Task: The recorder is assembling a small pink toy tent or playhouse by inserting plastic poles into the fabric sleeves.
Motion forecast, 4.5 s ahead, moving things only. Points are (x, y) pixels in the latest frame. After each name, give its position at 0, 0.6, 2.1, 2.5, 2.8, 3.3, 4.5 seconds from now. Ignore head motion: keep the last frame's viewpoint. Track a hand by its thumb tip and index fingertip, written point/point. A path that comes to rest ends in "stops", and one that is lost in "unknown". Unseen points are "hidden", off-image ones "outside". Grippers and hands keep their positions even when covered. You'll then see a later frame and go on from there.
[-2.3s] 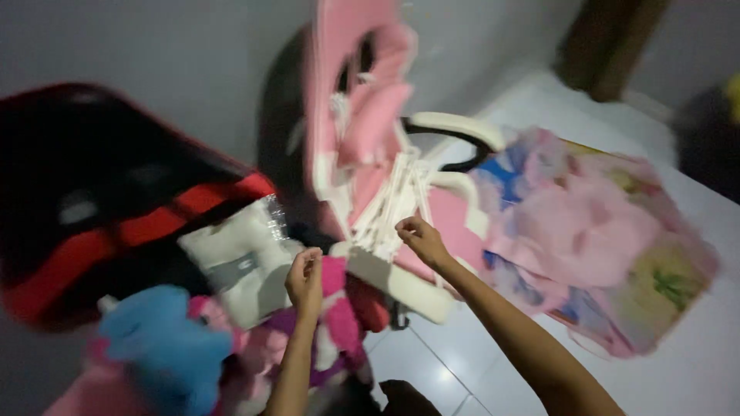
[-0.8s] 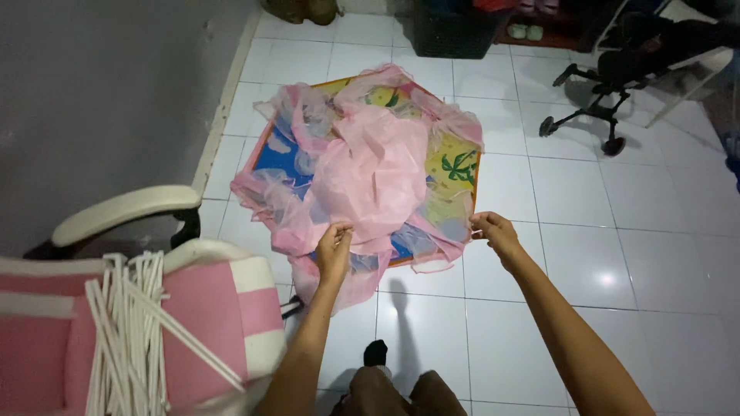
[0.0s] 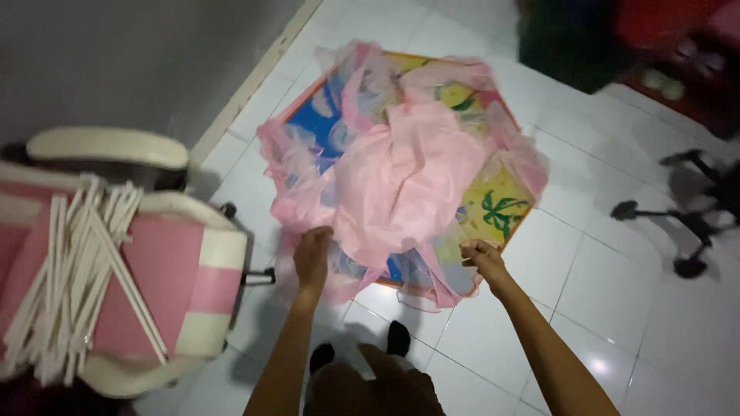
pink fabric play tent with printed floor mat: (402, 179) (402, 179) (420, 239) (409, 231) (408, 229) (421, 221) (398, 221)
left hand: (326, 236)/(329, 233) (335, 289)/(338, 287) (349, 294)/(340, 284) (342, 289)/(332, 277) (334, 293)/(322, 284) (351, 283)/(334, 270) (365, 259)/(360, 251)
right hand: (464, 248)/(461, 247) (427, 257)/(425, 257) (393, 292)/(391, 285) (380, 297)/(381, 284) (387, 287)/(390, 284) (416, 277)/(413, 273) (425, 247)/(423, 245)

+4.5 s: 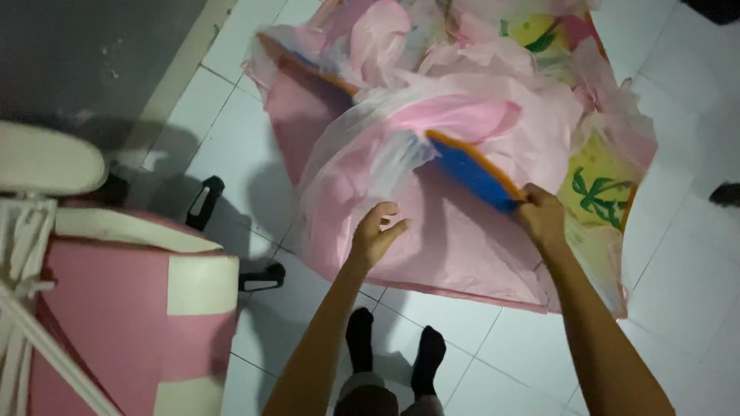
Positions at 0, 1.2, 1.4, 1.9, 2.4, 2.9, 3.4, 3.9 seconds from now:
pink fabric play tent with printed floor mat: (457, 150) (449, 116) (449, 116) (465, 128) (451, 132) (456, 134) (499, 78) (490, 12)
left hand: (407, 224)/(397, 207) (465, 214)/(458, 214) (475, 212)/(468, 214) (488, 208)/(477, 209) (465, 206)/(461, 204) (487, 185)/(486, 167) (556, 212)/(566, 181) (575, 116)/(587, 85)
right hand: (524, 206)/(519, 201) (505, 291)/(499, 288) (515, 274)/(508, 271) (559, 232)/(551, 228) (537, 234)/(532, 237) (548, 235)/(543, 232) (575, 194)/(552, 205) (723, 66)/(658, 100)

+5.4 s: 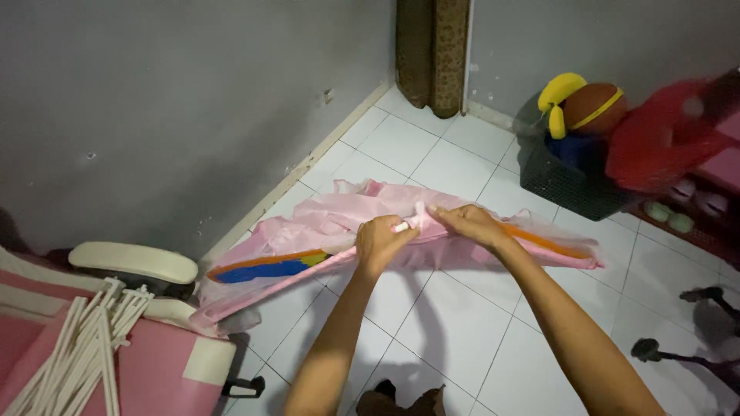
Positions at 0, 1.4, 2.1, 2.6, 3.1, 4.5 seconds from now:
pink fabric play tent with printed floor mat: (364, 231) (385, 188) (387, 190) (382, 199) (382, 195) (386, 192)
white plastic tent pole: hidden hidden (358, 201) (353, 233) (359, 242) (357, 232)
left hand: (418, 231)/(401, 234) (376, 194)/(363, 182) (371, 203)/(344, 194) (318, 225)/(332, 229) (312, 233)/(325, 238) (319, 232)/(329, 236)
right hand: (441, 212)/(458, 231) (402, 169)/(402, 175) (378, 201)/(376, 203) (373, 229)/(375, 227) (378, 233)/(377, 228) (367, 212)/(364, 222)

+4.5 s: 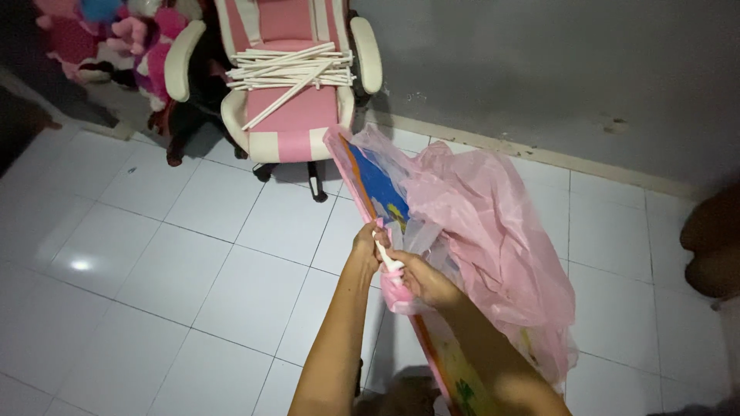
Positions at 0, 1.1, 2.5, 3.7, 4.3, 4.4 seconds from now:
pink fabric play tent with printed floor mat: (468, 248) (476, 250) (464, 245) (454, 256) (462, 254) (464, 254)
white plastic tent pole: (383, 252) (388, 257) (373, 254) (399, 271) (391, 271) (395, 276)
left hand: (375, 219)/(375, 229) (377, 217)/(380, 226) (370, 239)/(380, 251) (372, 239)/(374, 248) (373, 242)/(376, 251) (369, 237)/(373, 246)
right hand: (386, 250)/(377, 255) (396, 267)/(397, 274) (396, 251)/(396, 247) (415, 288)/(419, 291) (398, 288)/(399, 287) (399, 290)/(406, 292)

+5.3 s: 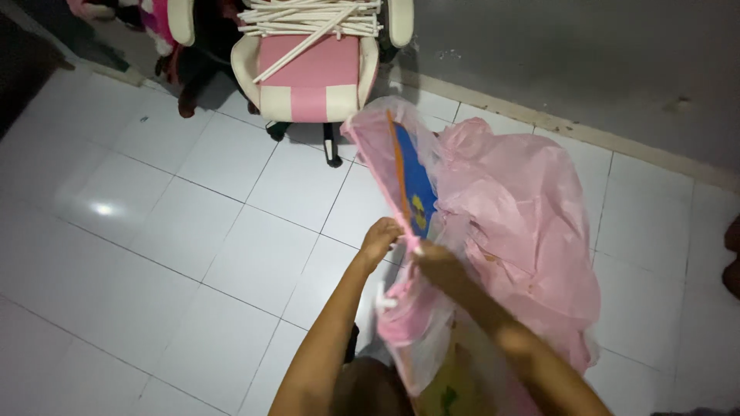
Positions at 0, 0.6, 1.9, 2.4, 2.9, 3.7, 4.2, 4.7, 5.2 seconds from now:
pink fabric play tent with printed floor mat: (491, 243) (456, 251) (522, 263) (526, 252) (479, 286) (492, 199) stops
white plastic tent pole: (419, 251) (473, 276) outside outside outside (574, 277) (511, 143) (469, 100) (265, 56)
white plastic tent pole: hidden hidden hidden (676, 389) (547, 284) (382, 149) (283, 156) (231, 130) (246, 58)
left hand: (401, 230)/(401, 227) (417, 233)/(420, 221) (547, 315)/(541, 299) (515, 257)/(501, 249) (480, 277)/(463, 265) (445, 197)/(439, 191) (377, 163)/(364, 167) (269, 103)/(261, 117) outside
right hand: (417, 257)/(416, 255) (502, 305)/(513, 302) outside outside (688, 354)/(683, 365) (473, 221)/(486, 226) (418, 131)/(430, 152) (400, 49)/(411, 62) (243, 14)/(242, 9)

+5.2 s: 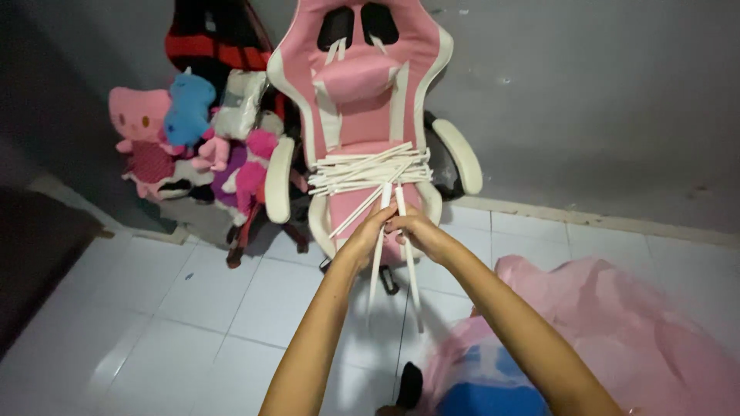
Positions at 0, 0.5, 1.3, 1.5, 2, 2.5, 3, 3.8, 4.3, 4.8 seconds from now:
white plastic tent pole: (409, 257) (411, 189) (312, 154) (303, 153) (316, 156) hidden hidden hidden hidden hidden
white plastic tent pole: (378, 254) (397, 195) (305, 153) (298, 151) (311, 154) hidden hidden hidden hidden hidden
left hand: (394, 206)/(397, 196) (408, 201)/(403, 190) (303, 176)/(305, 166) (292, 168)/(294, 156) (305, 169)/(301, 156) (390, 195)/(397, 189) (489, 319)/(502, 317) outside outside outside
right hand: (389, 225)/(384, 219) (408, 149)/(408, 154) (362, 148)/(360, 154) (354, 155)/(354, 162) (362, 177)/(361, 181) (459, 240)/(458, 242) outside outside outside outside

